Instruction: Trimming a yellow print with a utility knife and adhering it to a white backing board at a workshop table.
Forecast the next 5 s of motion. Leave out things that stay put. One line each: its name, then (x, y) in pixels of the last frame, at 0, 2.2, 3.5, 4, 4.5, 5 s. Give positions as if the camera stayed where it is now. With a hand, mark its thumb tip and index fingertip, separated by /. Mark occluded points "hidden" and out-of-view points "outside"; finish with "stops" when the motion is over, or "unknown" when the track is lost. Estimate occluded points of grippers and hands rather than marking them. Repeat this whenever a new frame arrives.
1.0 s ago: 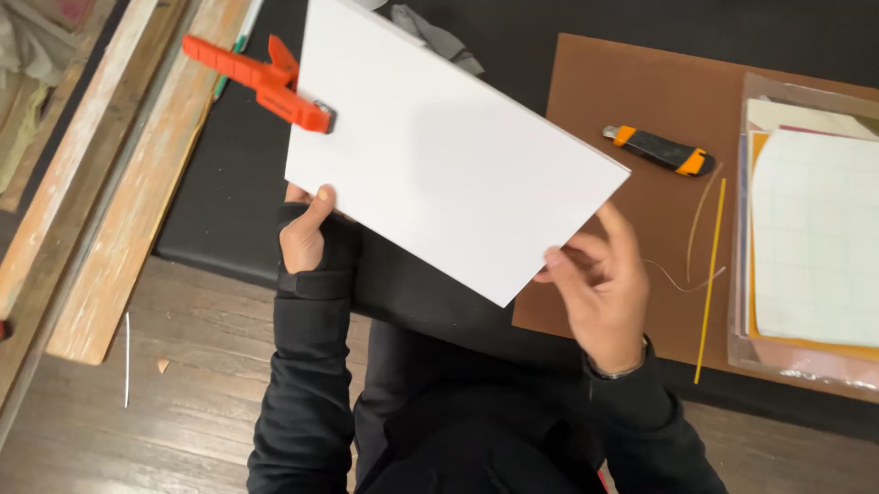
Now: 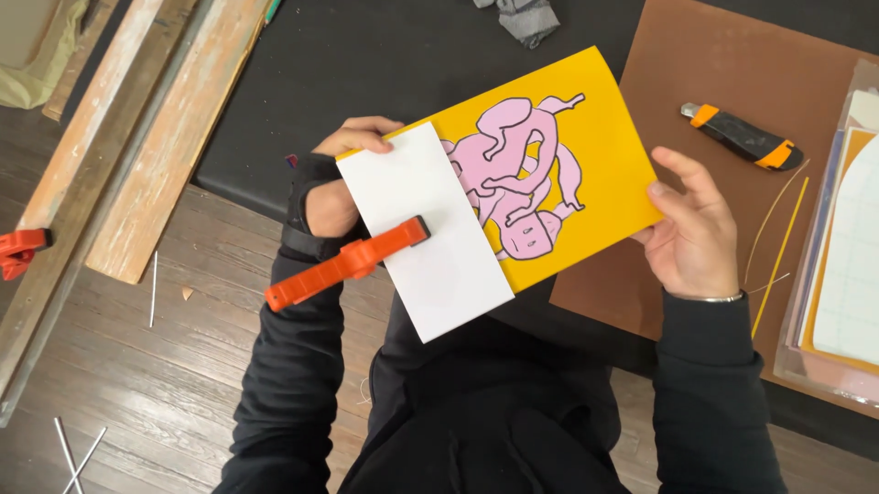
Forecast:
yellow print with pink figure: (529, 172) (521, 225) (487, 203) (490, 198) (509, 182) (493, 158)
white backing board: (426, 233) (544, 148) (418, 284) (418, 284) (418, 284) (415, 221)
orange spring clamp: (354, 258) (529, 109) hidden hidden hidden hidden
left hand: (392, 175)/(385, 151) (481, 171)/(476, 139) (422, 259)/(415, 255) (433, 241)/(414, 229) (441, 285)/(418, 248) (447, 269)/(436, 238)
right hand: (662, 187)/(657, 154) (464, 331)/(441, 331) (581, 279)/(596, 258) (504, 298)/(502, 284) (491, 279)/(490, 226) (465, 277)/(431, 232)

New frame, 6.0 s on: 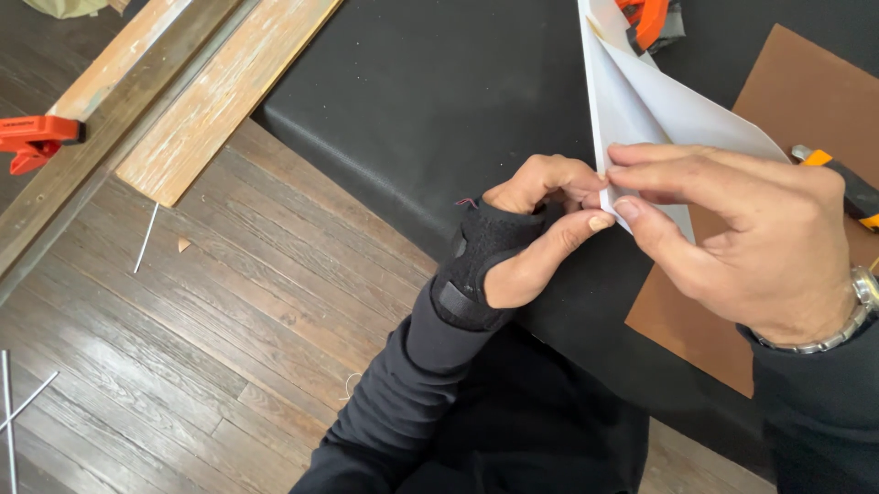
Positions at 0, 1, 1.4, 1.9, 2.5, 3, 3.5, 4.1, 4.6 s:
yellow print with pink figure: (680, 110) (686, 111) (683, 108) (689, 102) (681, 103) (693, 106) (697, 113) (612, 132) (594, 152)
white backing board: (621, 117) (629, 115) (630, 115) (636, 107) (647, 101) (648, 105) (649, 112) (563, 175) (516, 226)
orange spring clamp: (646, 19) (655, 27) (656, 26) (663, 20) outside outside (675, 2) (626, 55) hidden
left hand: (596, 217)/(590, 194) (603, 214)/(589, 202) (604, 214)/(589, 202) (601, 213)/(586, 203) (603, 215)/(589, 203) (605, 216)/(590, 206) (607, 219)/(594, 207) (528, 257)/(522, 239) (478, 256)/(482, 245)
right hand: (621, 201)/(625, 160) (624, 192)/(629, 165) (625, 194)/(627, 170) (627, 192)/(629, 164) (628, 198)/(629, 175) (632, 195)/(634, 171) (630, 199)/(632, 175) (558, 232)/(563, 219) (553, 259)/(551, 233)

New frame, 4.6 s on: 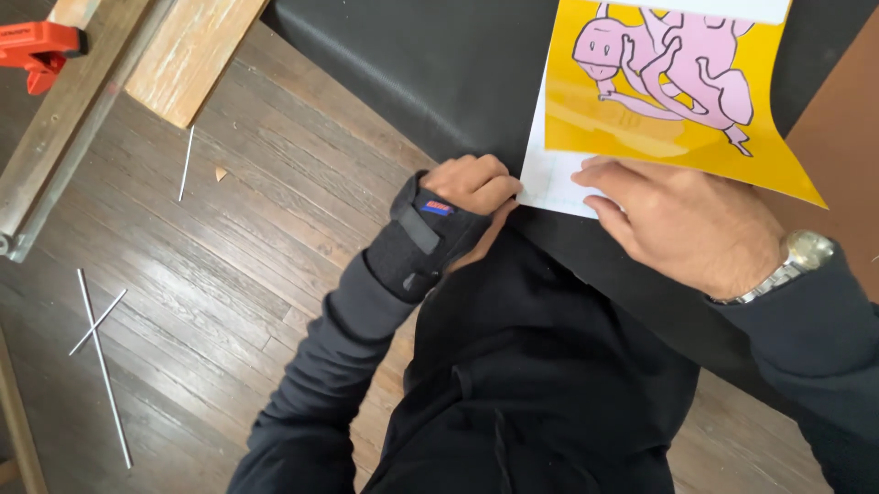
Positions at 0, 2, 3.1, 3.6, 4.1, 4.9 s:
yellow print with pink figure: (663, 75) (640, 91) (625, 61) (634, 68) (636, 75) (625, 78)
white backing board: (563, 167) (602, 196) (555, 149) (532, 138) (531, 126) (531, 126)
orange and black utility knife: hidden hidden (581, 283) (584, 184) (564, 167) (550, 166)
left hand: (507, 201)/(514, 188) (506, 228)/(545, 146) (451, 125)/(500, 54) (440, 116)/(479, 39) (449, 125)/(446, 101) (456, 134)/(481, 101)

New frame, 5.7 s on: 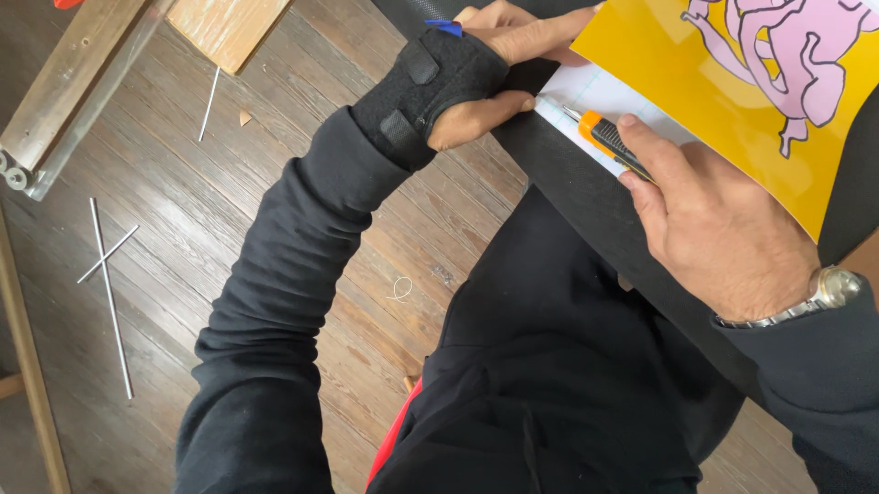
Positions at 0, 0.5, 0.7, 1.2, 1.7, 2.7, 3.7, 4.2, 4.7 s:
yellow print with pink figure: (755, 62) (759, 60) (759, 61) (757, 59) (762, 61) (750, 72) (739, 93) (739, 98) (730, 100)
orange and black utility knife: (621, 147) (624, 147) (624, 147) (629, 149) (640, 155) (667, 181) (690, 202) (708, 216) (716, 226)
left hand: (525, 96)/(577, 19) (525, 97)/(577, 9) (522, 92)/(579, 9) (521, 84)/(578, 3) (525, 84)/(577, 8) (524, 79)/(566, 38) (520, 76)/(560, 45) (521, 78)/(559, 48) (520, 79)/(552, 50)
right hand: (633, 189)/(636, 123) (638, 188)/(637, 121) (638, 188)/(638, 121) (644, 189)/(645, 124) (655, 196)/(656, 131) (679, 223)/(688, 161) (706, 250)/(715, 187) (714, 259)/(731, 204) (719, 267)/(736, 215)

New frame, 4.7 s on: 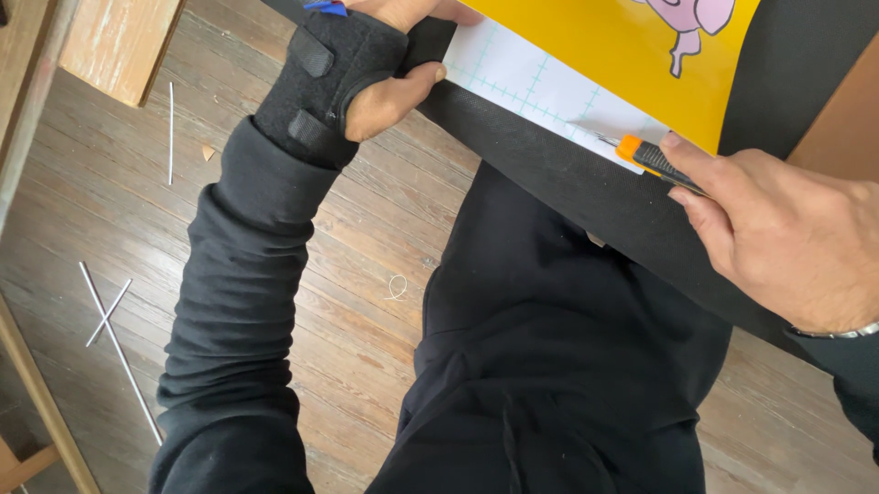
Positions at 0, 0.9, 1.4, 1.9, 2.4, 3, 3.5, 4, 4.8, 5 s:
yellow print with pink figure: (646, 30) (636, 39) (632, 40) (630, 40) (629, 40) (627, 38) (630, 24) (713, 30) (684, 19) (682, 20)
white backing board: (547, 82) (547, 82) (547, 82) (547, 82) (547, 82) (547, 82) (547, 82) (639, 110) (535, 70) (535, 70)
orange and black utility knife: (663, 163) (698, 179) (707, 186) (723, 195) (731, 200) (740, 209) outside hidden hidden hidden
left hand: (434, 58)/(454, 21) (431, 52)/(453, 19) (429, 54)/(451, 19) (430, 59)/(445, 16) (428, 59)/(445, 15) (426, 54)/(448, 15) (422, 56)/(453, 14) (466, 133)/(538, 35) (497, 118)/(551, 4) (495, 125)/(518, 19)
right hand: (676, 205)/(679, 149) (715, 213)/(712, 161) (725, 222)/(721, 171) (737, 227)/(735, 177) (742, 234)/(741, 185) (758, 242)/(755, 192) (806, 217)/(811, 192) (594, 233)/(593, 192) (553, 139)/(556, 122) (553, 134)/(556, 123)

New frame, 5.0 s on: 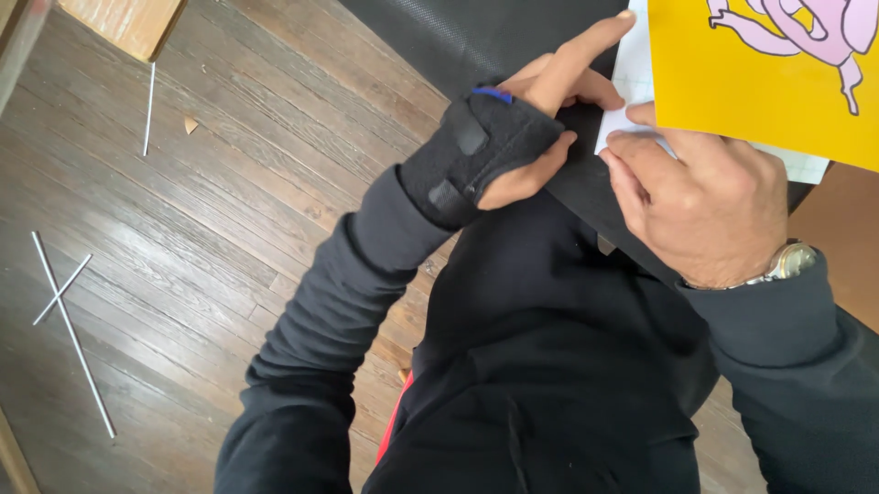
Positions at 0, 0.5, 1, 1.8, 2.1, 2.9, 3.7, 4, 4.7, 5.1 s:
left hand: (548, 134)/(617, 34) (561, 134)/(603, 34) (565, 130)/(605, 32) (566, 132)/(611, 31) (563, 132)/(608, 33) (566, 132)/(610, 33) (566, 137)/(621, 35) (577, 132)/(633, 94) (578, 136)/(630, 106) (584, 134)/(622, 129)
right hand: (614, 151)/(622, 141) (614, 148)/(625, 134) (618, 142)/(627, 130) (616, 147)/(624, 142) (625, 148)/(626, 134) (619, 150)/(626, 140) (652, 149)/(668, 146) (642, 152)/(658, 150) (637, 147)/(641, 150) (645, 147)/(657, 154)

